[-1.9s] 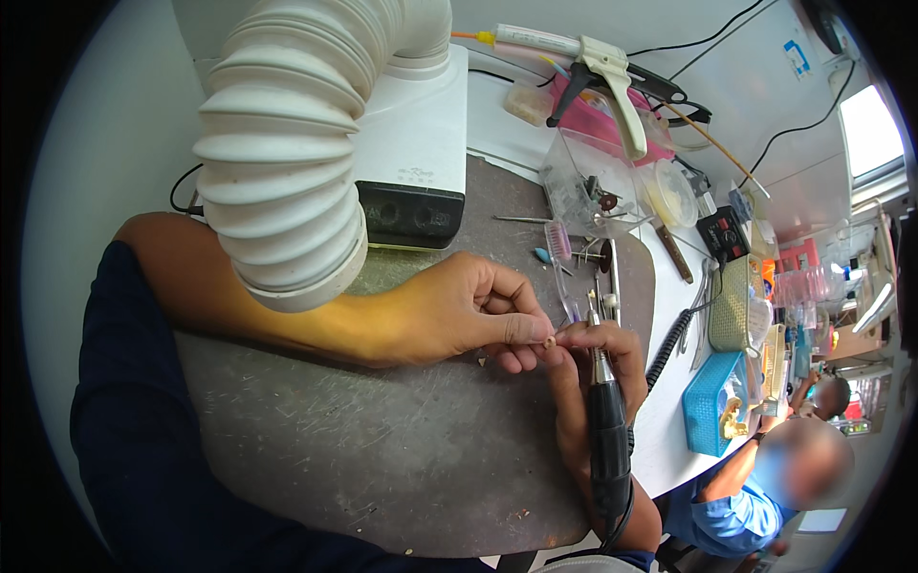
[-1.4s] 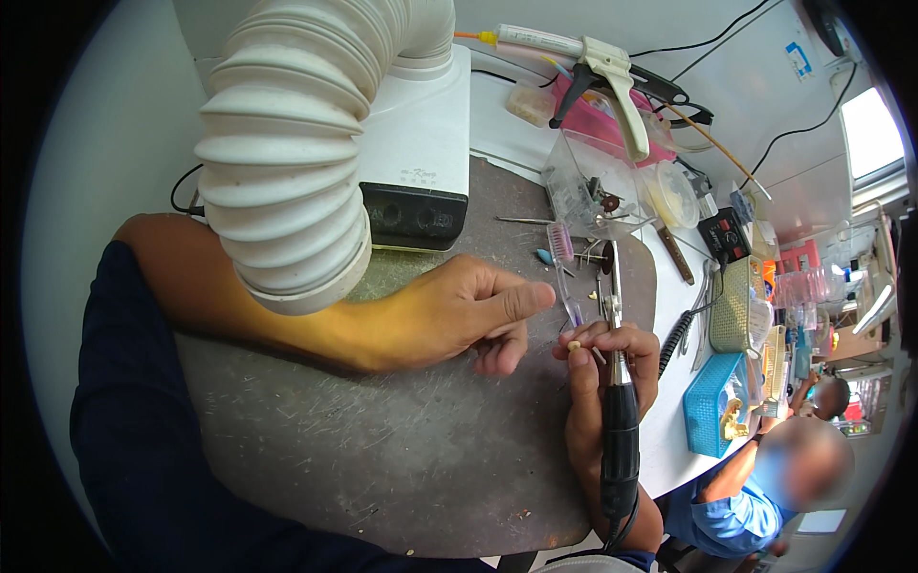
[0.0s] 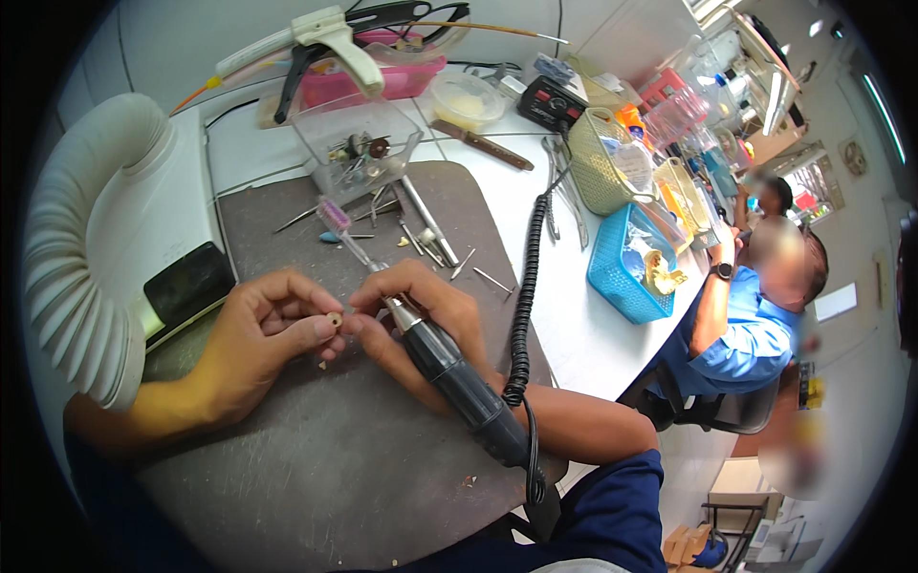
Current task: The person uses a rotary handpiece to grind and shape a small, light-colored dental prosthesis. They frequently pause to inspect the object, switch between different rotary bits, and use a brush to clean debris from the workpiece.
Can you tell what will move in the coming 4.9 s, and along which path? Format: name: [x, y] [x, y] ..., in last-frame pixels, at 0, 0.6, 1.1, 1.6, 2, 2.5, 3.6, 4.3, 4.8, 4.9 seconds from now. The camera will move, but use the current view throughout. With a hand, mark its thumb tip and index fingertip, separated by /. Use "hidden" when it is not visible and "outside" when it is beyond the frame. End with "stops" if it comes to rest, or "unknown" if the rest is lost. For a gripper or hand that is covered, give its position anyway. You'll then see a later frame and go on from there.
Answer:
black rotary handpiece with coiled cord: [456, 381] [444, 373] [470, 371] [489, 378] [491, 381] [461, 370] [465, 373] [466, 370] [464, 370] [465, 362]
small ivory dental crown: [334, 319] [321, 303] [323, 304] [320, 299] [322, 297] [312, 296] [319, 304] [322, 310] stops
left hand: [327, 321]/[331, 308] [321, 312]/[325, 294] [317, 307]/[330, 294] [316, 304]/[324, 288] [314, 298]/[322, 282] [309, 299]/[315, 285] [315, 310]/[323, 295] [318, 318]/[325, 301] stops
right hand: [354, 322]/[363, 297] [348, 304]/[354, 278] [357, 315]/[351, 278] [368, 330]/[354, 310] [369, 334]/[377, 311] [361, 338]/[368, 320] [350, 337]/[356, 312] [347, 335]/[355, 318] stops

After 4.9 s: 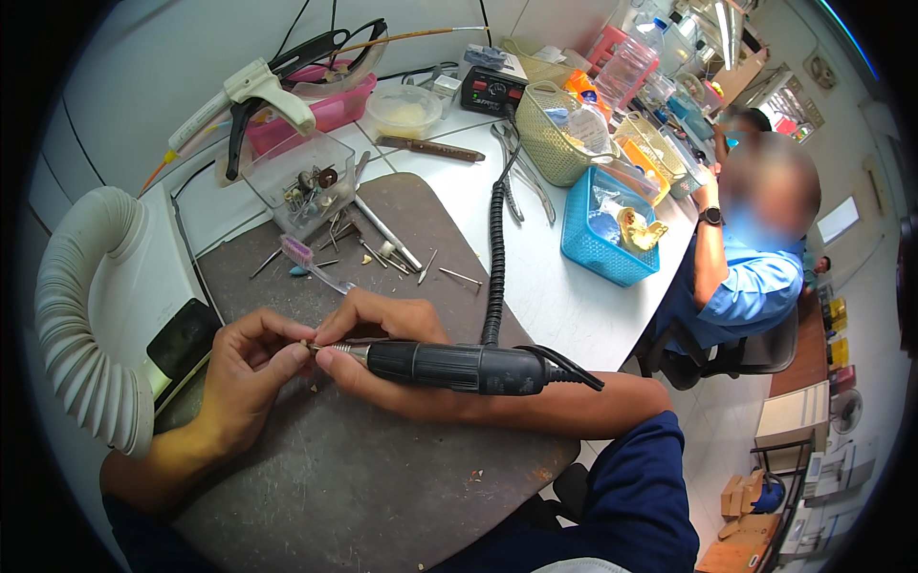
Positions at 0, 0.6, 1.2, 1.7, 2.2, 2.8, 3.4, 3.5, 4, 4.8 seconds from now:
black rotary handpiece with coiled cord: [442, 365] [442, 366] [444, 372] [464, 363] [455, 371] [454, 376] [459, 380] [463, 376] [466, 370] [459, 369]
small ivory dental crown: [304, 344] [306, 345] [308, 344] [319, 334] [320, 334] [320, 333] [320, 339] [321, 339] [310, 321] [313, 323]
left hand: [303, 351]/[306, 337] [306, 353]/[308, 338] [305, 350]/[312, 337] [317, 344]/[326, 329] [316, 341]/[328, 330] [315, 343]/[328, 331] [316, 347]/[326, 335] [318, 345]/[327, 335] [303, 326]/[317, 310] [305, 327]/[316, 313]
right hand: [328, 361]/[331, 345] [328, 362]/[330, 343] [331, 364]/[330, 346] [343, 351]/[345, 332] [347, 361]/[344, 338] [340, 362]/[341, 338] [346, 369]/[344, 344] [350, 367]/[348, 344] [361, 346]/[362, 329] [354, 352]/[352, 326]

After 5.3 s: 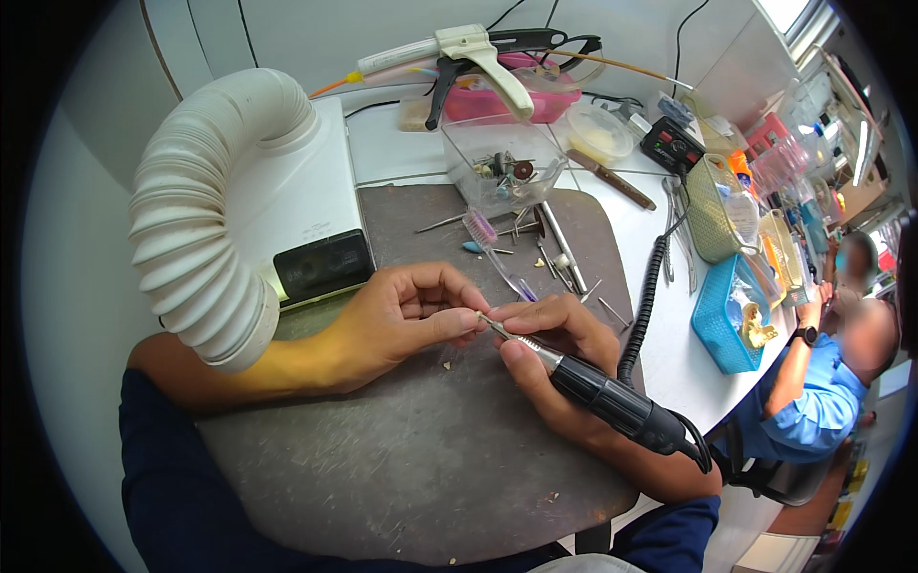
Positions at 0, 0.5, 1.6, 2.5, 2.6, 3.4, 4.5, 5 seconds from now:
black rotary handpiece with coiled cord: [605, 397] [597, 396] [587, 402] stops

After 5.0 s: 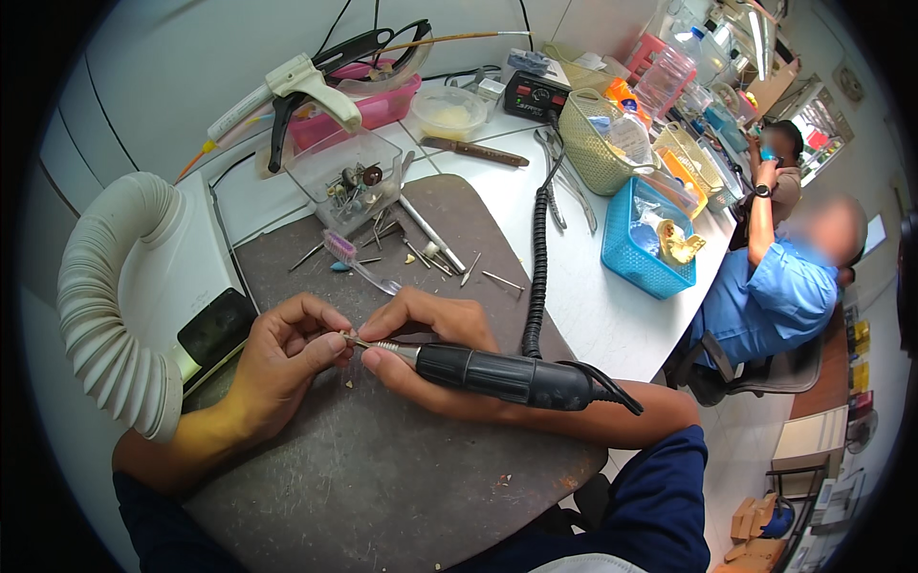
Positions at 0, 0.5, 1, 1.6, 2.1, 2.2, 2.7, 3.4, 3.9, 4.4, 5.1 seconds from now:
black rotary handpiece with coiled cord: [488, 374] [487, 371] [492, 373] [491, 374] [498, 368] [501, 372] [513, 371] [498, 371] [502, 371] [498, 372] [510, 373]
small ivory dental crown: [344, 335] [346, 337] [346, 335] [347, 336] [352, 330] [353, 333] [357, 321] stops
left hand: [339, 339]/[340, 325] [340, 342]/[341, 328] [341, 341]/[345, 327] [341, 340]/[345, 327] [349, 337]/[352, 324] [352, 338]/[354, 326] [347, 319]/[365, 318] [351, 324]/[370, 324] [350, 323]/[368, 318] [351, 328]/[363, 309] [347, 321]/[362, 306]
right hand: [370, 355]/[376, 335] [371, 356]/[374, 336] [377, 358]/[375, 336] [372, 354]/[381, 335] [379, 349]/[384, 331] [380, 350]/[384, 328] [408, 345]/[407, 322] [395, 354]/[393, 330] [398, 350]/[396, 326] [393, 352]/[392, 328] [406, 347]/[402, 325]

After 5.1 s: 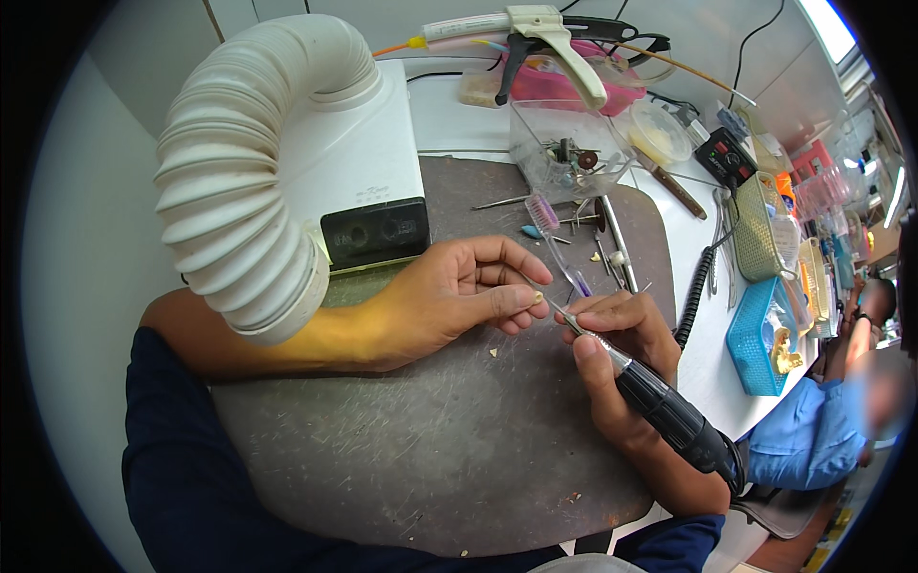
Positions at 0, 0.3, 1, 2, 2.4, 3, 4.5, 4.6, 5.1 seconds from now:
black rotary handpiece with coiled cord: [663, 408] [654, 404] [638, 407] [656, 396] [656, 399] [644, 414] [655, 226] stops
small ivory dental crown: [538, 297] [540, 296] [537, 297] [540, 305] [544, 311] [534, 305] [546, 314] stops
left hand: [538, 293]/[544, 281] [538, 294]/[544, 283] [535, 299]/[541, 286] [537, 306]/[545, 305] [539, 310]/[543, 310] [534, 300]/[534, 302] [543, 316]/[556, 319] [542, 312]/[558, 314] [546, 320]/[560, 308]
right hand: [579, 343]/[586, 321] [569, 339]/[578, 317] [551, 344]/[567, 317] [565, 341]/[576, 319] [566, 344]/[576, 325] [554, 349]/[566, 326] [653, 256]/[674, 246] [653, 261]/[679, 249] [648, 326]/[670, 333]

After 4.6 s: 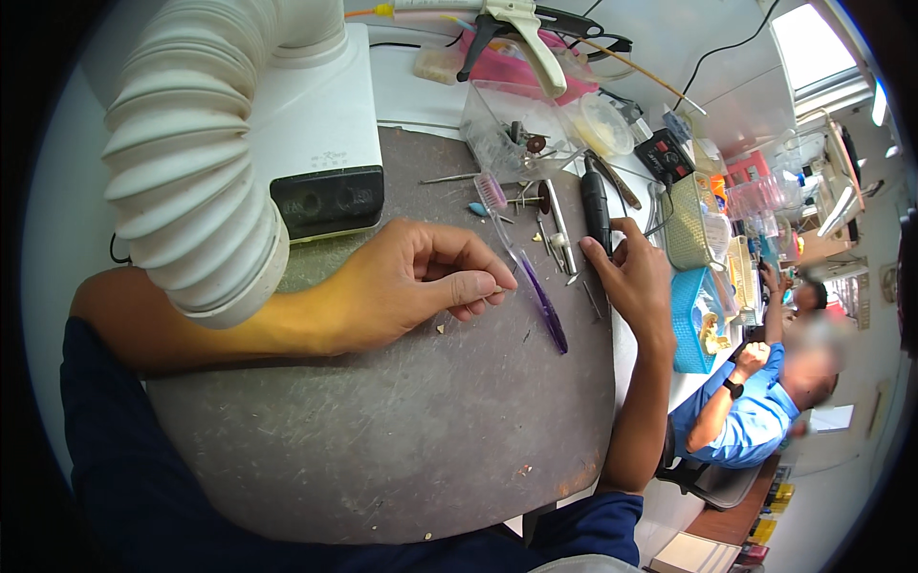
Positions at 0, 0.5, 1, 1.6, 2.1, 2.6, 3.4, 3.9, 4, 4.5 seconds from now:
black rotary handpiece with coiled cord: [595, 212] [598, 217] [598, 217] [598, 217] [600, 216] [680, 321] [710, 546] [598, 477] [588, 473] [593, 470]
small ivory dental crown: [498, 289] [502, 287] [498, 288] [495, 306] hidden hidden [471, 373] stops
left hand: [493, 290]/[506, 291] [497, 297]/[508, 286] [498, 304]/[505, 289] [490, 320]/[493, 314] [460, 391]/[459, 376] [491, 445]/[476, 423] [555, 535]/[646, 529] [579, 522]/[585, 501] [578, 511]/[582, 494] [579, 506]/[580, 469]
right hand: [589, 245]/[613, 235] [585, 306]/[605, 312] [581, 291]/[594, 301] [602, 243]/[615, 257] [596, 238]/[620, 209] [707, 328]/[684, 301] [701, 570]/[738, 513] [630, 478]/[593, 428] [622, 465]/[581, 425] [596, 480]/[600, 442]

